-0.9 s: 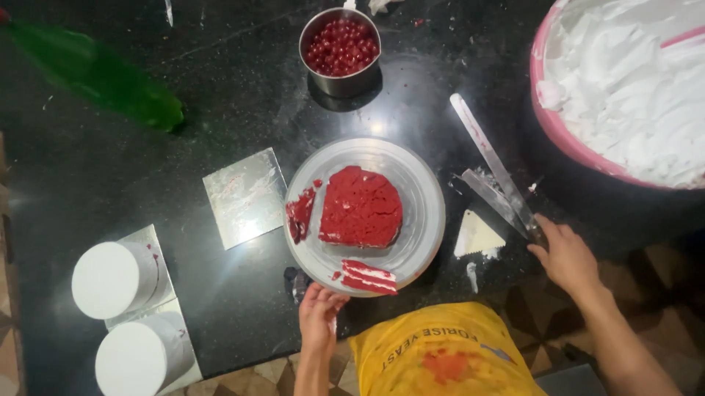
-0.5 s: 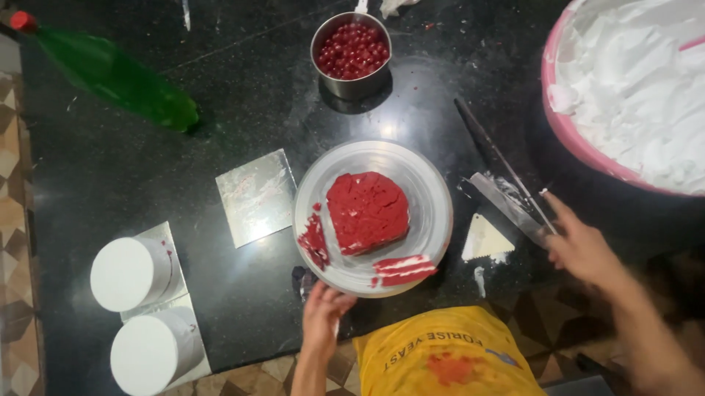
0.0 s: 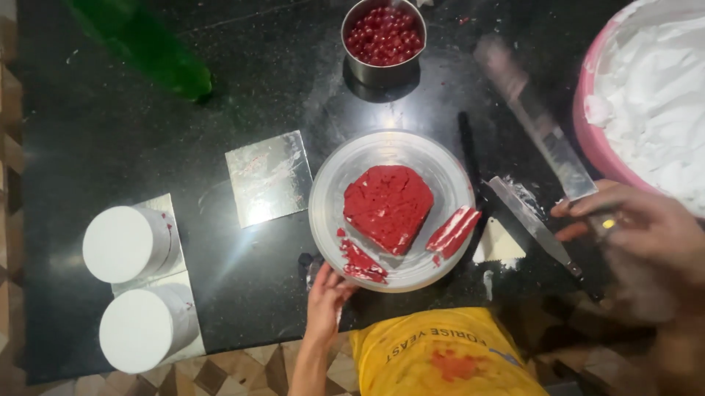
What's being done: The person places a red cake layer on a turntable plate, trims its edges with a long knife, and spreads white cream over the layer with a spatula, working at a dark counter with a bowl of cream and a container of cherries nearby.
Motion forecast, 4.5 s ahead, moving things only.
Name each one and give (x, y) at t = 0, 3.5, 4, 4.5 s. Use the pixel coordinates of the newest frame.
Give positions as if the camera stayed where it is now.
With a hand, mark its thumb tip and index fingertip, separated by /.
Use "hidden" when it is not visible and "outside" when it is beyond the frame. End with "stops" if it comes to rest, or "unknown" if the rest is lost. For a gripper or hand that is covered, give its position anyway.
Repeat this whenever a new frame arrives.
long serrated knife: (548, 137) (445, 124) (425, 131) (404, 138)
red and white striped cake slice: (453, 232) (465, 219) stops
crumbly red cake offcut: (361, 262) (376, 271) stops
left hand: (338, 287)/(334, 258) (368, 190)/(376, 176) (350, 193)/(350, 179) (357, 195)/(353, 186)
right hand: (617, 235)/(577, 214) (539, 18)/(540, 49) unknown

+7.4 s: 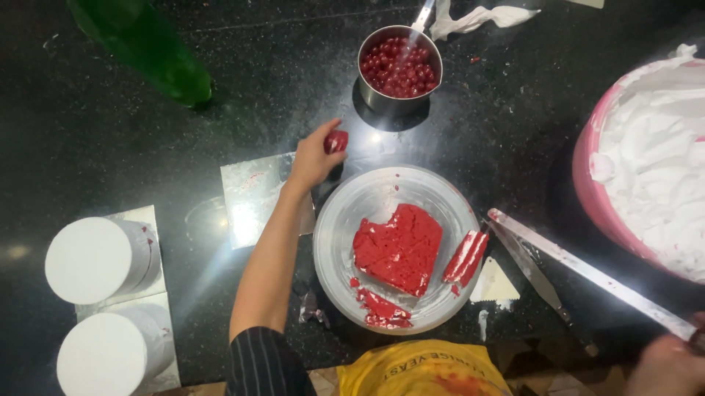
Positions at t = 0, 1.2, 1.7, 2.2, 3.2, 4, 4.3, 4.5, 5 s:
round silver turntable plate: (397, 250) (386, 251) (391, 261) (398, 261) (387, 253) (412, 278) (412, 278) (412, 278) (435, 250)
red layered cake: (398, 249) (391, 250) (389, 248) (395, 251) (374, 238) (388, 246) stops
long serrated knife: (595, 275) (520, 229) stops
metal icing spatula: (536, 277) (536, 277) (536, 277) (536, 277) (508, 264) (328, 346) (353, 376) (430, 373) outside
dark crumpled cloth: (311, 306) (311, 306) (311, 306) (311, 306) (311, 306) (325, 378) (305, 363) (233, 334) (288, 313)
red and white striped cake slice: (466, 257) (336, 201) (328, 214) (323, 227) (339, 296) (370, 305) stops
crumbly red cake offcut: (383, 309) (432, 208) (419, 199) (412, 194) (333, 208) (334, 240) stops
small red cake chunk: (336, 141) (321, 151) stops
left hand: (345, 155)/(339, 121) (362, 321)/(368, 319) (380, 327)/(388, 328) (379, 331)/(390, 333) (335, 322)/(343, 318) (304, 372)/(288, 350) (271, 358)/(255, 358) (222, 332)/(202, 327) (314, 329)/(322, 299)
right hand: outside (402, 292)/(420, 256) (409, 277)/(423, 227) (413, 303)/(410, 251) (534, 310)/(545, 281) (393, 375)/(396, 361) outside/(403, 379) (488, 393)/(477, 380) outside

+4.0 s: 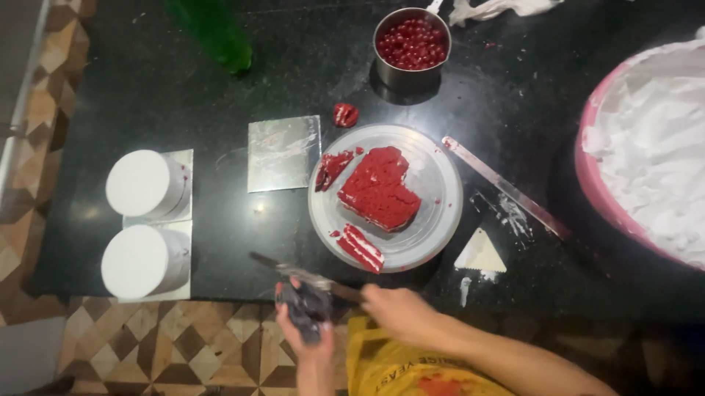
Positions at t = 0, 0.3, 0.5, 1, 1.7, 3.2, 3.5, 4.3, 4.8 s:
round silver turntable plate: (384, 198) (384, 198) (384, 198) (407, 179) (349, 213) (344, 208) (346, 198) (352, 203) (344, 205)
red layered cake: (380, 189) (380, 189) (380, 189) (380, 189) (364, 196) (358, 192) (358, 192) (347, 200) (276, 197)
metal icing spatula: (314, 280) (332, 310) (406, 317) outside (492, 249) (321, 200) outside (454, 218) (335, 194)
dark crumpled cloth: (307, 308) (293, 293) (238, 264) (287, 251) stops
red and white striped cake slice: (360, 247) (360, 247) (360, 247) (360, 247) (309, 199) (310, 172) (310, 172) (347, 158) (233, 194)
crumbly red cake offcut: (333, 169) (333, 169) (333, 169) (333, 169) (362, 145) (395, 142) (395, 142) (406, 236) (351, 252)
left hand: (290, 298)/(281, 282) (263, 278)/(251, 280) (228, 257)/(213, 251) (305, 265)/(319, 246) (344, 264)/(347, 256) (345, 262)/(349, 267) (322, 249)/(333, 246) (353, 255)/(362, 252) (346, 250)/(352, 243)
right hand: (366, 311)/(372, 301) (368, 330)/(375, 317) (449, 336)/(443, 326) outside (527, 286)/(505, 260) (375, 203)/(340, 186) outside (505, 234)/(474, 214) (336, 229)/(343, 220)

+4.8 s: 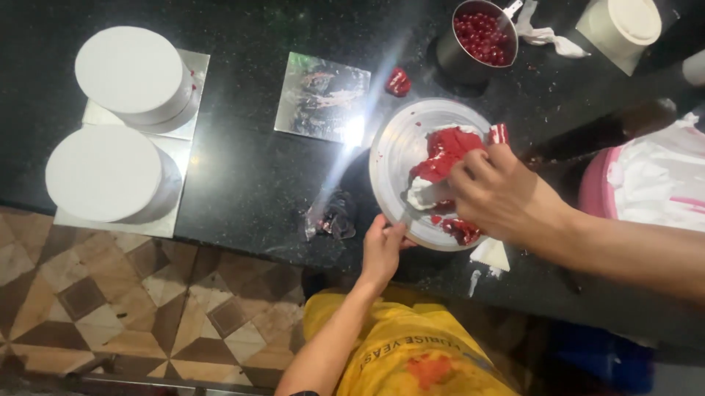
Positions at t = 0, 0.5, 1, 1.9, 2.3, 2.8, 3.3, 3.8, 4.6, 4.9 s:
round silver turntable plate: (437, 174) (435, 169) (433, 173) (401, 175) (391, 163) (413, 178) (427, 185) (413, 181) (411, 185) (405, 190)
red layered cake: (445, 156) (445, 156) (445, 156) (462, 164) (448, 151) (453, 159) (444, 168) (435, 169) (431, 176) (431, 176)
metal icing spatula: (523, 157) (504, 112) (501, 113) (632, 281) (543, 279) (543, 266) (542, 252) stops
red and white striped cake slice: (499, 135) (499, 135) (499, 135) (437, 111) (377, 120) (364, 136) (366, 200) (463, 217) (488, 193) (481, 205)
crumbly red cake offcut: (459, 230) (459, 230) (459, 230) (502, 163) (480, 112) (483, 116) (431, 112) (405, 209) (392, 226) (392, 226)
left hand: (400, 221)/(403, 215) (406, 226)/(410, 219) (394, 221)/(398, 219) (359, 222)/(364, 227) (362, 229)/(367, 235) (372, 237)/(378, 240) (383, 244)/(384, 241) (349, 213)/(355, 210) (357, 229)/(360, 219) (350, 230)/(353, 220)
right hand: (473, 196)/(483, 188) (453, 177)/(464, 170) (470, 180)/(461, 172) (619, 309)/(635, 286) (540, 314)/(553, 292) (534, 185)/(546, 161) (482, 219)/(488, 186) (494, 236)/(516, 217) (481, 203)/(520, 171) (480, 209)/(490, 197)

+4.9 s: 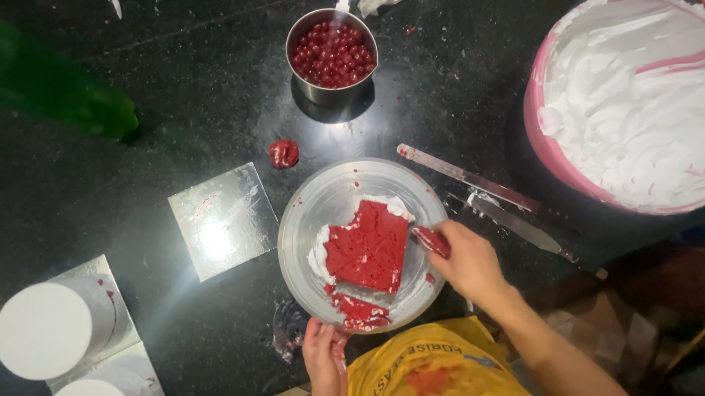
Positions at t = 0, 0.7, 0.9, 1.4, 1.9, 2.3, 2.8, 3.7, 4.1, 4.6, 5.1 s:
red layered cake: (367, 247) (367, 247) (367, 247) (367, 247) (367, 247) (369, 242) (361, 234) stops
red and white striped cake slice: (432, 241) (387, 195) (389, 193) (385, 194) (387, 205) (360, 194) (315, 229) (341, 280) (347, 284) stops
crumbly red cake offcut: (360, 311) (360, 311) (360, 311) (360, 311) (360, 311) (403, 294) (424, 212) (415, 208) (416, 214) (419, 214) (425, 215)
left hand: (329, 326)/(329, 309) (329, 325)/(326, 312) (330, 322)/(328, 311) (330, 323)/(328, 309) (325, 323)/(323, 309) (353, 335)/(369, 327) (311, 317)/(323, 315) (317, 317)/(326, 313) stops
right hand: (430, 254)/(435, 232) (410, 209)/(391, 193) (407, 217)/(399, 177) (407, 243)/(404, 187) (395, 212)/(375, 170) (458, 213)/(463, 164) (421, 228)/(438, 191) (421, 225)/(417, 197) (422, 229)/(417, 203) (424, 222)/(423, 190) (429, 218)/(424, 204)

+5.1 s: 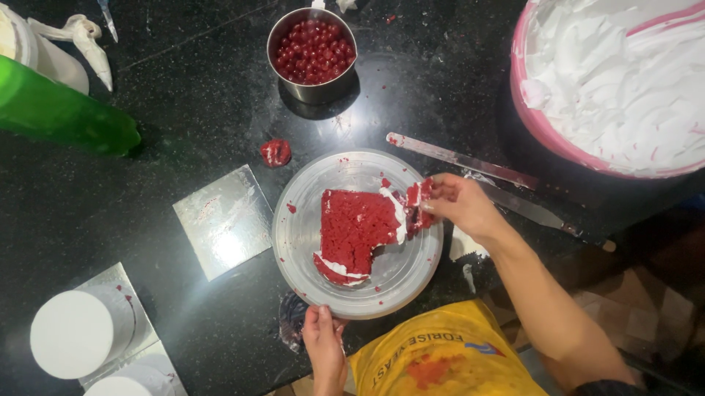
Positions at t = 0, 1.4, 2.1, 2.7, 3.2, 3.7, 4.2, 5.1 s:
round silver turntable plate: (357, 234) (354, 233) (352, 236) (354, 237) (362, 252) (363, 262) (359, 254) (350, 236)
red and white striped cake slice: (339, 273) (339, 273) (339, 273) (339, 273) (339, 273) (339, 273) (339, 273) (370, 274)
crumbly red cake offcut: (418, 204) (400, 206) (400, 208) (401, 208) (408, 216) (401, 201) (402, 207) (358, 177)
left hand: (321, 309)/(329, 301) (347, 314)/(355, 308) (343, 316)/(351, 310) (343, 319)/(352, 318) (308, 324)/(316, 314) (310, 330)/(314, 317) (310, 323)/(317, 313) (305, 288)/(295, 269)
right hand: (423, 206)/(418, 192) (409, 218)/(407, 207) (410, 232)/(408, 215) (418, 233)/(411, 221) (423, 189)/(418, 180) (397, 182)/(385, 183) (415, 182)/(402, 177) (399, 229)/(392, 216)

